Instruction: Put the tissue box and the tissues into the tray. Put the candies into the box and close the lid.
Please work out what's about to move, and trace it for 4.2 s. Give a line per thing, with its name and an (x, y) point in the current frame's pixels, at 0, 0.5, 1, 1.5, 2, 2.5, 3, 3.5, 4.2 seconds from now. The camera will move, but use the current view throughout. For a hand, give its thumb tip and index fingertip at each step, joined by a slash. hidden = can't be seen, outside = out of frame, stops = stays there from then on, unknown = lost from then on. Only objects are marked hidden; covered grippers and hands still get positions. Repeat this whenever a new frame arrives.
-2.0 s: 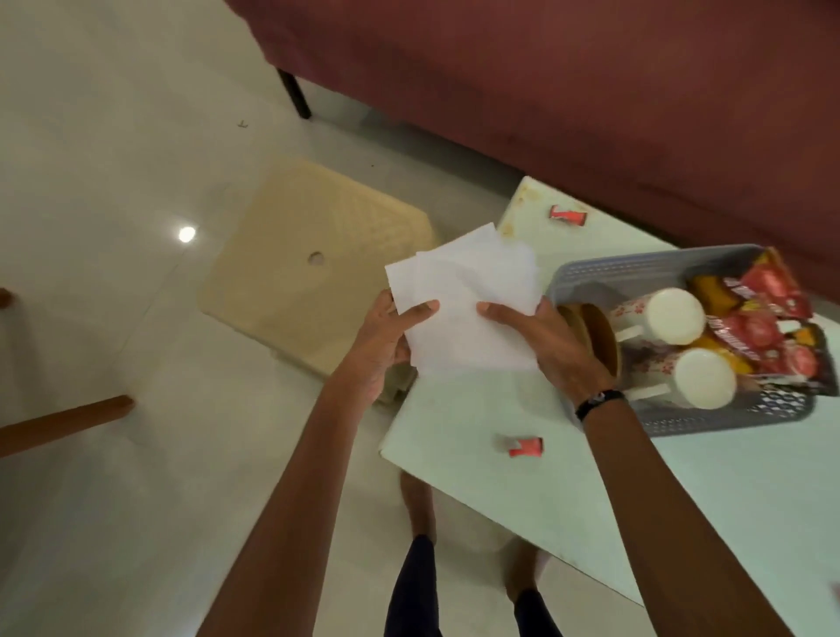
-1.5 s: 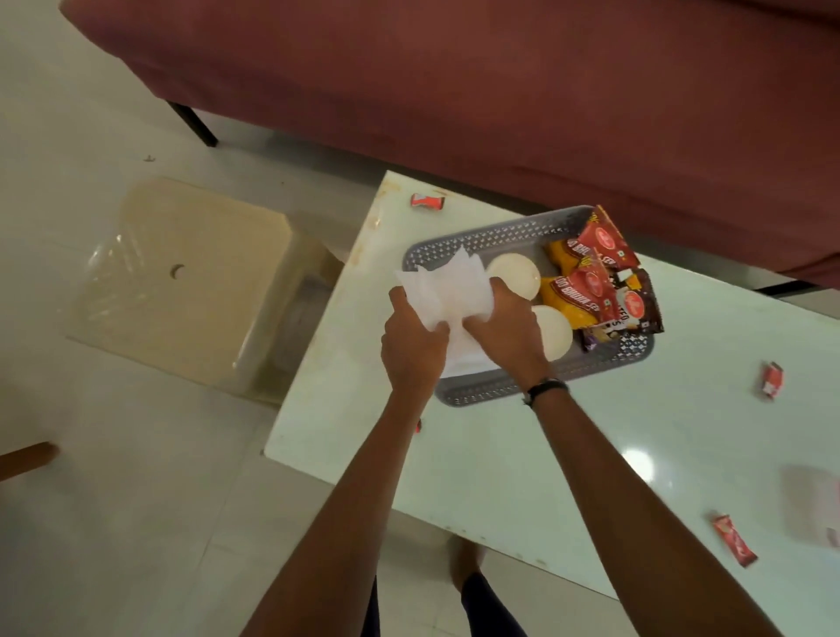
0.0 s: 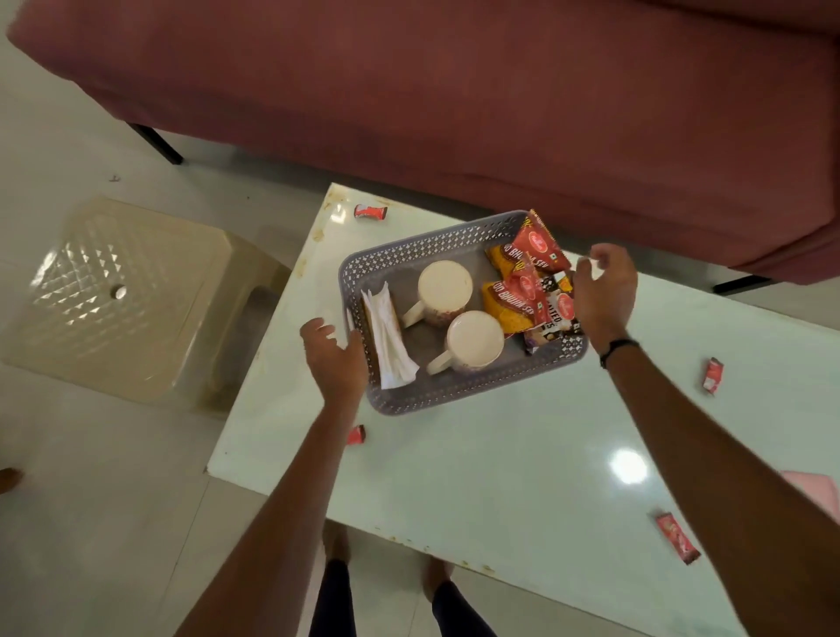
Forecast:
white paper tissues: (388, 338) (390, 337) (447, 377) (491, 400) (489, 389) stops
grey perforated plastic tray: (463, 313) (467, 314) (538, 378) (576, 419) (569, 410) (571, 403) stops
pink box lid: (814, 494) (814, 494) (814, 494) (814, 494) (814, 494) (814, 494) (814, 494) outside outside
clear plastic box: (760, 495) (760, 495) (760, 495) (760, 495) (760, 495) (760, 495) (760, 495) (781, 507) (789, 500)
left hand: (358, 328)/(326, 319) (360, 305)/(367, 318) (421, 328)/(427, 349) (474, 351)/(478, 373) (466, 341)/(476, 362) (460, 340)/(448, 340) (705, 414)/(705, 392) (816, 511)/(762, 493) (839, 491)/(789, 482)
right hand: (586, 259)/(586, 258) (568, 256)/(562, 274) (681, 343)/(633, 351) (727, 414)/(672, 415) (704, 405)/(663, 410) (720, 407)/(703, 429) (766, 504)/(831, 487) outside outside

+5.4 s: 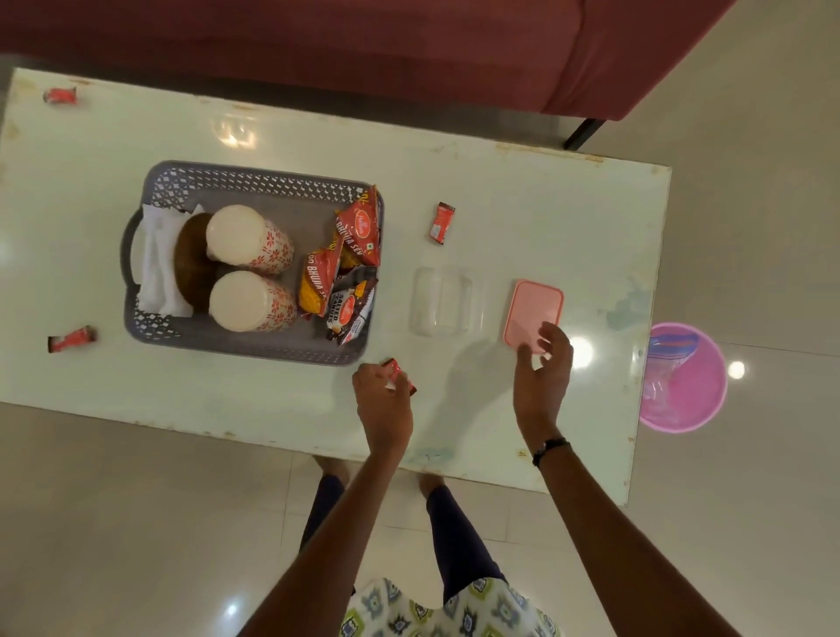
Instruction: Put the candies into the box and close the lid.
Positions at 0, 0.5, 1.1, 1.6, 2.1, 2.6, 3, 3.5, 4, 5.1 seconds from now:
red wrapped candy: (398, 376) (409, 377) (439, 318) (448, 306) stops
red wrapped candy: (441, 222) (441, 222) (458, 218) (451, 288) stops
red wrapped candy: (72, 339) (72, 339) (72, 339) (72, 339) (72, 339) (92, 339) (99, 342) (99, 345) (100, 340) (461, 313)
red wrapped candy: (60, 96) (60, 96) (60, 96) (60, 96) (60, 96) (60, 96) (60, 96) (62, 106) (85, 257) (487, 315)
left hand: (399, 373)/(388, 375) (411, 369)/(405, 364) (434, 305)/(423, 304) (422, 309)/(406, 296) (253, 291)/(244, 281) (81, 351)/(68, 328) (95, 354)/(78, 340) (92, 353)/(72, 342) (94, 348)/(84, 338) (432, 312)/(420, 295)
right hand: (525, 347)/(543, 326) (463, 263)/(463, 234) (450, 220)/(451, 214) (463, 293)/(467, 269) (299, 241)/(287, 225) (60, 214)/(40, 213) (76, 170)/(57, 142) (81, 146)/(58, 108) (93, 276)/(73, 254) (483, 318)/(493, 307)

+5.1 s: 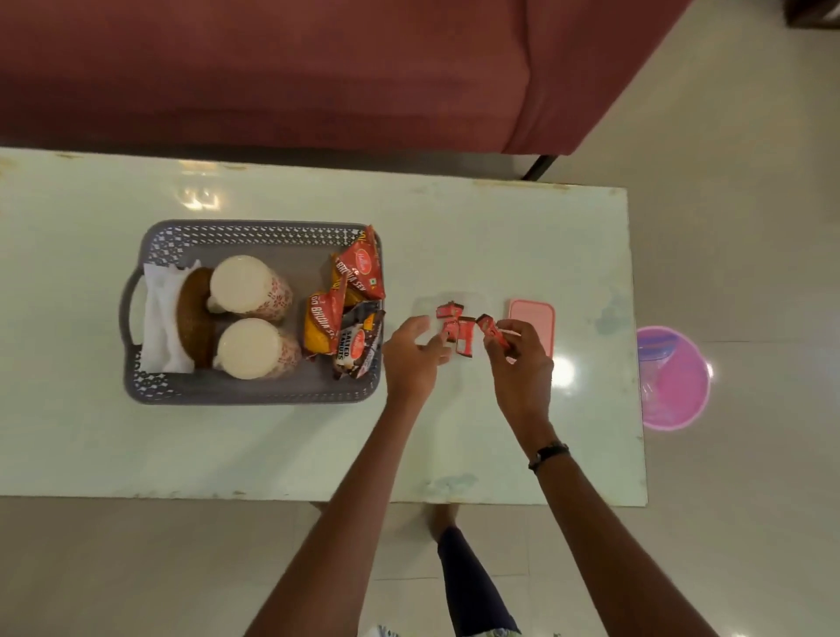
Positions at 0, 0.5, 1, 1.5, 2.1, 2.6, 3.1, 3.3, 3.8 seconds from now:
pink box lid: (532, 324) (531, 329) (497, 290) (462, 321) (458, 326) (458, 326) (458, 325) (457, 325) (413, 318)
clear plastic box: (458, 327) (456, 323) (456, 322) (449, 329) (451, 331) (453, 329) (453, 330) (452, 330) (411, 324)
red wrapped candy: (493, 332) (452, 319) (452, 319) hidden hidden hidden hidden hidden hidden
left hand: (442, 335)/(426, 321) (440, 339)/(427, 310) (436, 340)/(430, 299) (435, 341)/(431, 312) (440, 337)/(431, 337) (438, 337)/(431, 334) (438, 335)/(434, 334) (438, 337)/(433, 336) (447, 387)/(433, 347)
right hand: (492, 334)/(499, 323) (514, 348)/(558, 325) (500, 315)/(500, 282) (444, 337)/(472, 305) (481, 338)/(491, 313) (477, 337)/(481, 340) (478, 300)/(477, 297) (474, 318)/(479, 313) (432, 328)/(438, 324)

